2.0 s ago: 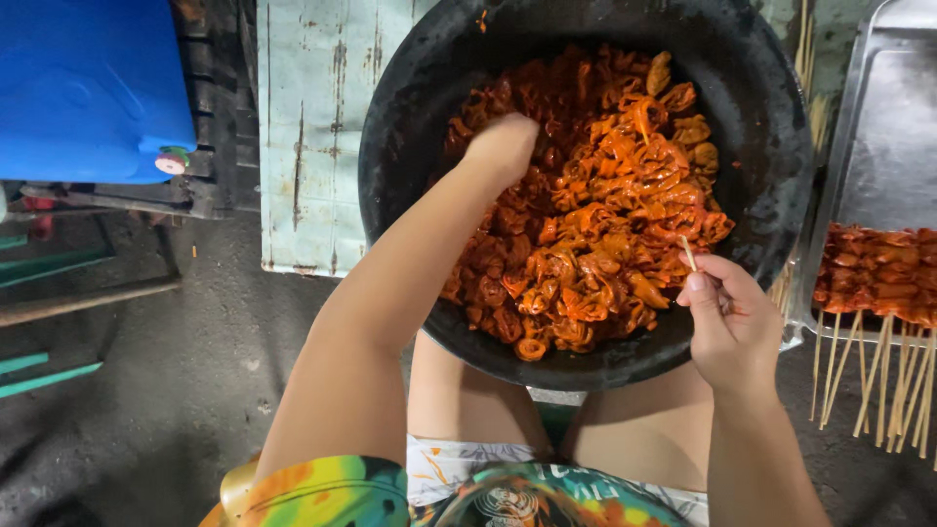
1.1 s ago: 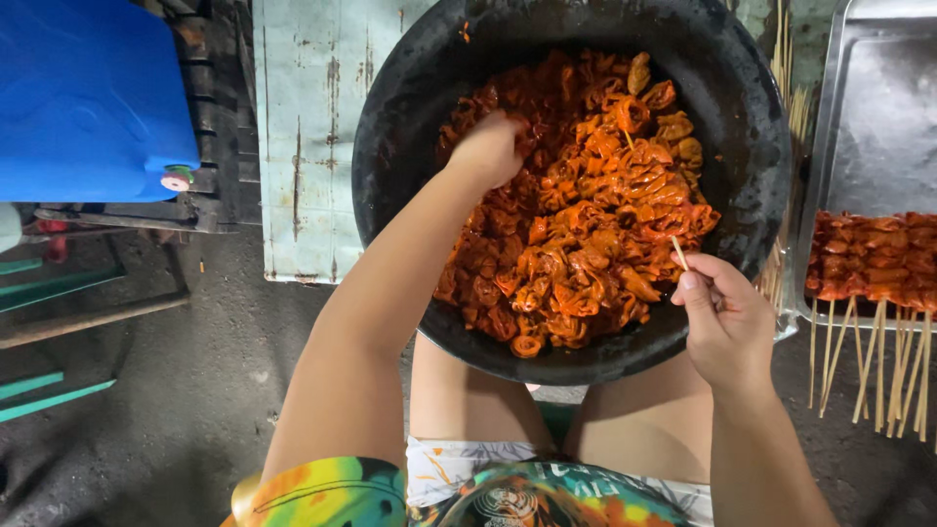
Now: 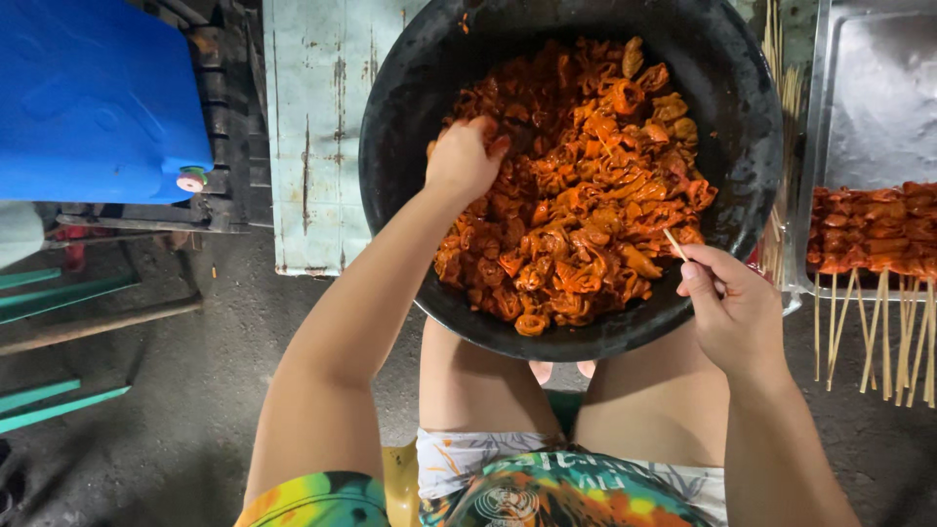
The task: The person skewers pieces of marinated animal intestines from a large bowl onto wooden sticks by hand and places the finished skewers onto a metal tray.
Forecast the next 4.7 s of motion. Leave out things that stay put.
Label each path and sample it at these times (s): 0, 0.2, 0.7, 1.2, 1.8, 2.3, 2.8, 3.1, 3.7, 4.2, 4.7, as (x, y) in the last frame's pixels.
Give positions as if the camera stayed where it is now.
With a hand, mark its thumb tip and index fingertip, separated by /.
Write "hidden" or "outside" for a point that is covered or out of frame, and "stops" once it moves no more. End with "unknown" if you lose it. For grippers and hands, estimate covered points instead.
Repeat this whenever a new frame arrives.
wooden skewer loaded with intestines: (644, 205) (646, 201) (635, 207) (614, 222) (609, 243) (594, 233) (594, 228) (612, 219) (643, 237) outside outside
marinated intestine piece: hidden hidden (541, 142) (547, 165) (560, 197) (558, 192) (564, 186) (593, 158) (622, 182) outside outside
left hand: (506, 140)/(491, 126) (540, 141)/(528, 128) (533, 132)/(535, 124) (536, 164)/(538, 144) (554, 218)/(566, 196) (570, 228)/(573, 200) (583, 241)/(580, 200) (525, 255)/(495, 202) (486, 246)/(474, 232) (479, 243)/(460, 237) (475, 251)/(464, 239)
right hand: (688, 267)/(684, 249) (690, 267)/(688, 249) (686, 265)/(679, 247) (672, 288)/(666, 265) (656, 318)/(652, 296) (636, 312)/(633, 290) (629, 306)/(627, 292) (638, 301)/(620, 294) (667, 315)/(661, 305) outside outside

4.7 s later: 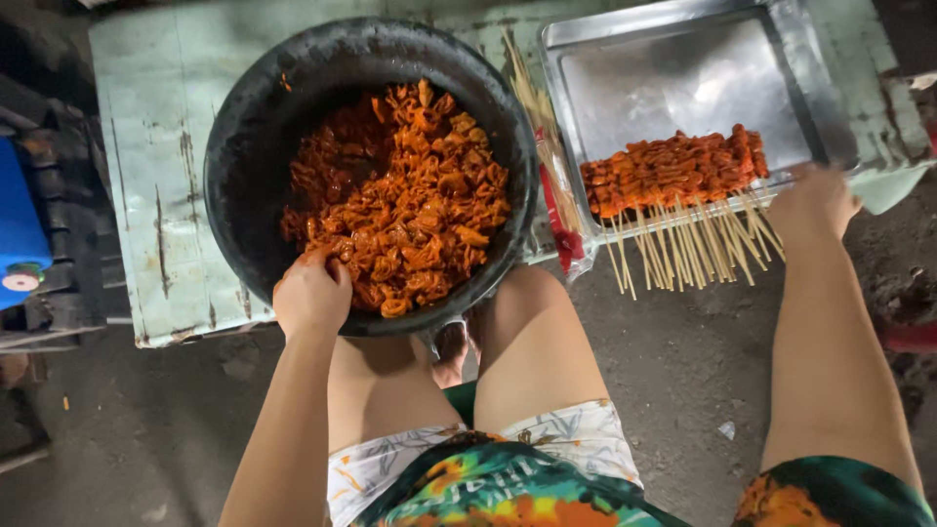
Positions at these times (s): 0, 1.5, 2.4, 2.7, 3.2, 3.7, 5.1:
wooden skewer: hidden (548, 24) (461, 198) (465, 199) (443, 222) (440, 228) (434, 221)
marinated intestine piece: hidden hidden hidden (369, 163) (364, 179) (371, 189) (363, 191)
left hand: (335, 259)/(325, 253) (349, 258)/(336, 245) (352, 180)/(355, 172) (373, 169)/(368, 161) (347, 181)/(360, 173) (362, 192)/(371, 179) (335, 184)/(334, 171)
right hand: (792, 192)/(789, 176) (554, 41)/(548, 26) (493, 268)/(476, 281) (502, 249)/(485, 243) (497, 255)/(480, 235) (496, 257)/(479, 237) (487, 256)/(476, 239)

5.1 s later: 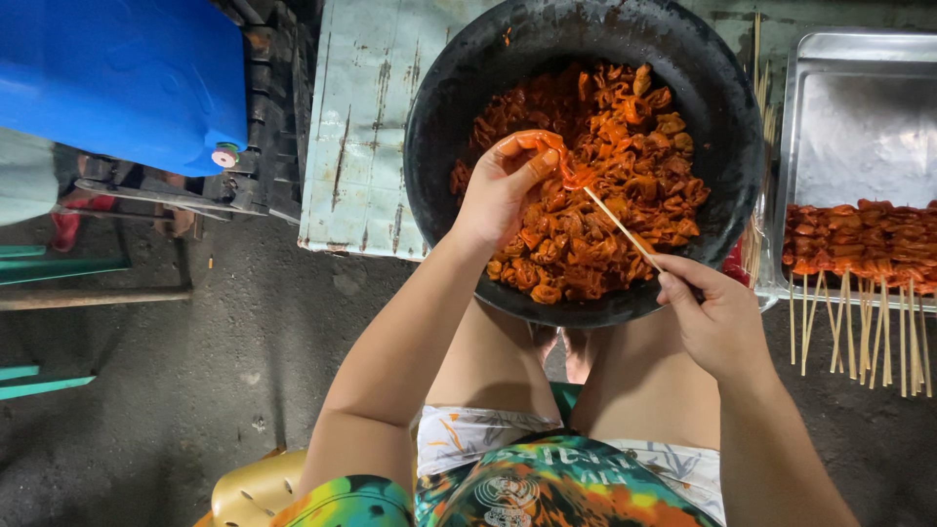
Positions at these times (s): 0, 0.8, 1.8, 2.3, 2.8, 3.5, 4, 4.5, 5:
wooden skewer: (618, 224) (616, 223) (606, 226) (592, 229) (585, 238) (584, 266) (592, 265) (584, 258) (587, 221)
marinated intestine piece: (572, 171) (570, 172) (600, 204) (584, 206) (572, 218) (560, 224) (563, 221) (557, 215) (592, 225)
left hand: (550, 155)/(552, 141) (559, 157)/(562, 148) (583, 203)/(601, 189) (583, 210)/(591, 192) (577, 228)/(579, 212) (554, 219)/(557, 202) (544, 207)/(556, 200) (536, 203)/(554, 197) (575, 217)/(588, 204)
right hand: (664, 279)/(656, 257) (663, 277)/(658, 257) (633, 281)/(627, 262) (614, 284)/(609, 268) (612, 296)/(607, 284) (623, 329)/(611, 317) (633, 326)/(622, 314) (621, 321)/(612, 308) (612, 279)/(604, 266)

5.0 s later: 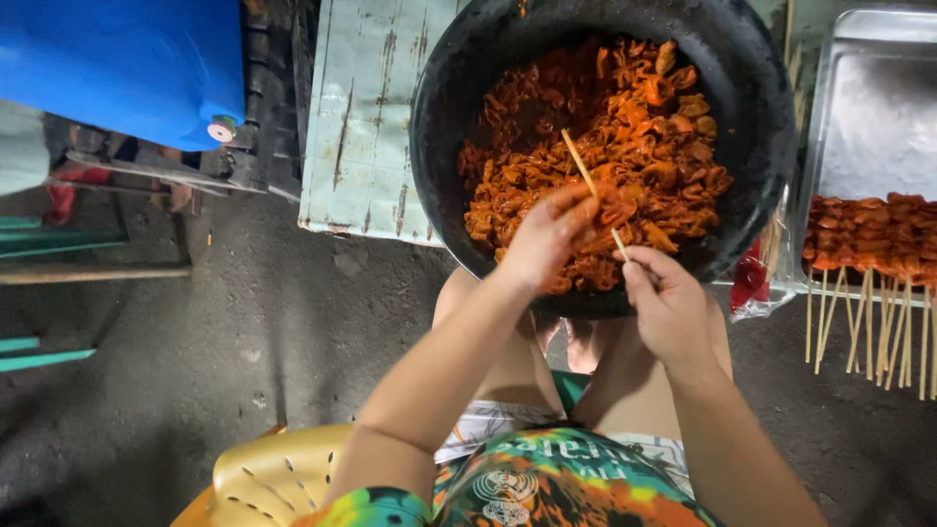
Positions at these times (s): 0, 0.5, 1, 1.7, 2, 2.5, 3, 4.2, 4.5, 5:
wooden skewer: (603, 206) (645, 182) (633, 198) (620, 233) (615, 233) (607, 254) (586, 224) (658, 167) (628, 195) (623, 224)
marinated intestine piece: (609, 211) (652, 196) (645, 212) (632, 246) (625, 246) (610, 256) (594, 237) (664, 182) (639, 209) (632, 236)
marinated intestine piece: hidden hidden (557, 130) (561, 156) (559, 167) (568, 185) (576, 212) (655, 156) (624, 188) (616, 216)
marinated intestine piece: hidden hidden hidden hidden hidden hidden hidden hidden (560, 131) (575, 147)
left hand: (591, 202)/(606, 187) (533, 136)/(534, 141) (551, 117)/(555, 117) (550, 139)/(555, 136) (553, 150)/(556, 146) (559, 185)/(565, 163) (553, 213)/(536, 159) (546, 126)/(548, 123) (563, 107)/(576, 103) (571, 148)/(584, 121)
right hand: (628, 268)/(620, 255) (668, 248)/(659, 232) (670, 262)/(661, 249) (669, 303)/(660, 287) (662, 305)/(653, 287) (638, 309)/(631, 296) (616, 286)/(606, 273) (681, 230)/(673, 218) (668, 253)/(657, 240) (664, 285)/(655, 271)

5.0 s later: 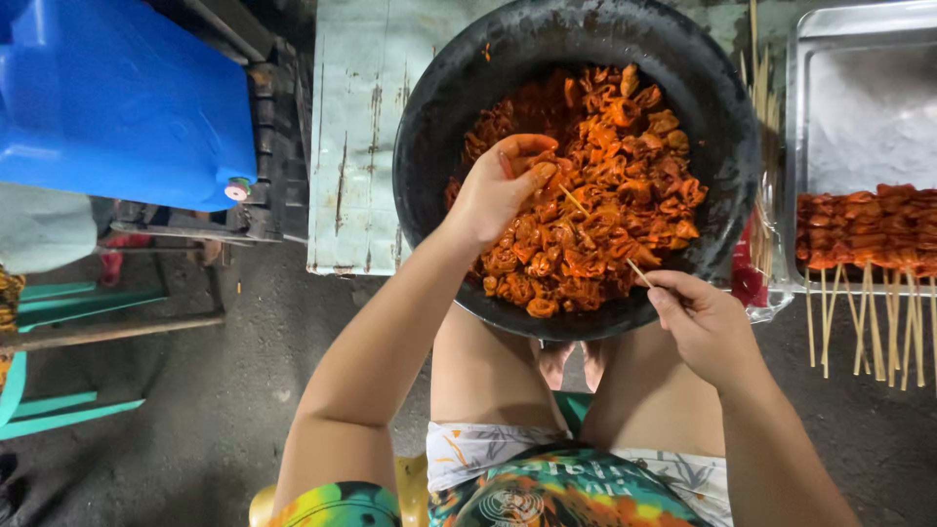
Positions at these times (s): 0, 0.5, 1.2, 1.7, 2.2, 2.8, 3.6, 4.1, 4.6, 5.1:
wooden skewer: (608, 237) (600, 243) (584, 227) (662, 176) (649, 184) (614, 232) (640, 217) (616, 241) (590, 278) (598, 287)
marinated intestine piece: (618, 249) (606, 251) (592, 236) hidden hidden hidden hidden hidden hidden hidden
marinated intestine piece: (600, 230) (592, 231) (580, 221) hidden hidden hidden hidden hidden hidden hidden
marinated intestine piece: (548, 170) (547, 178) (554, 190) (646, 137) (631, 152) (591, 203) (620, 187) (594, 210) (568, 250) hidden
marinated intestine piece: hidden hidden hidden hidden hidden hidden hidden (521, 181) (528, 240) (536, 223)
left hand: (544, 171)/(553, 144) (539, 158)/(544, 158) (564, 192)/(555, 181) (525, 146)/(532, 130) (519, 133)/(522, 128) (535, 182)/(534, 166) (512, 147)/(522, 132) (518, 185)/(528, 177) (529, 241)/(526, 228) (530, 222)/(536, 212)
right hand: (655, 295)/(645, 281) (635, 297)/(628, 283) (616, 282)/(608, 267) (686, 242)/(677, 230) (680, 246)/(673, 234) (659, 294)/(650, 280) (680, 280)/(672, 264) (660, 309)/(654, 294) (631, 335)/(624, 319) (637, 352)/(630, 336)

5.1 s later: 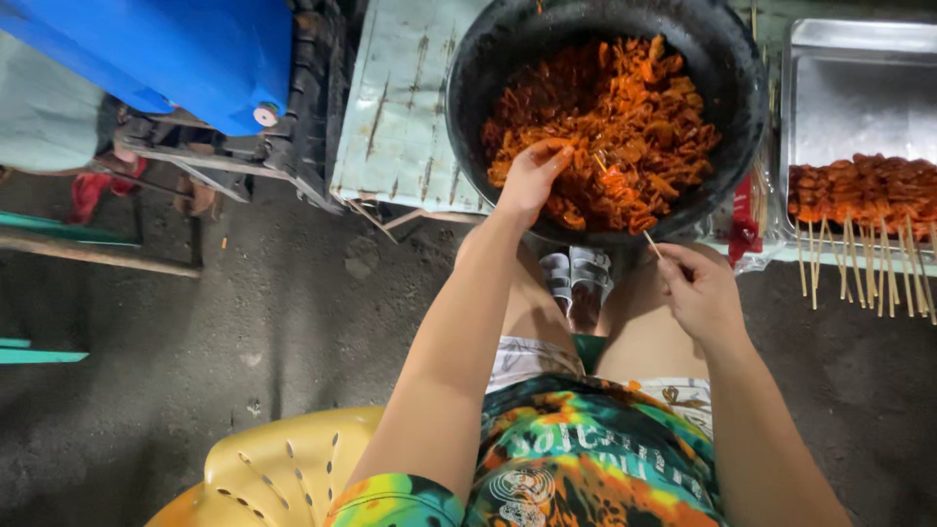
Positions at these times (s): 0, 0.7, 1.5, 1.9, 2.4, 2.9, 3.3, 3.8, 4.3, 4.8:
wooden skewer: (628, 206) (609, 210) (615, 187) (612, 180) (641, 158) (614, 179) (614, 182) (620, 175) (620, 172) (616, 166)
marinated intestine piece: (572, 155) (559, 164) (571, 144) (570, 144) (597, 145) (592, 135) (592, 140) (601, 132) stops
left hand: (569, 151)/(573, 147) (562, 157)/(567, 150) (574, 140)/(573, 135) (574, 142)/(579, 124) (581, 165)/(599, 141) (603, 138)/(608, 127) (598, 140)/(603, 128) (609, 154)/(606, 125) (620, 165)/(619, 135) (620, 169)/(620, 144)
right hand: (661, 262)/(652, 252) (645, 252)/(642, 237) (646, 233)/(645, 220) (639, 222)/(633, 210) (656, 216)/(651, 201) (639, 230)/(636, 216) (636, 234)/(632, 221) (636, 226)/(633, 216) (636, 224)/(632, 223) (636, 225)/(632, 224)

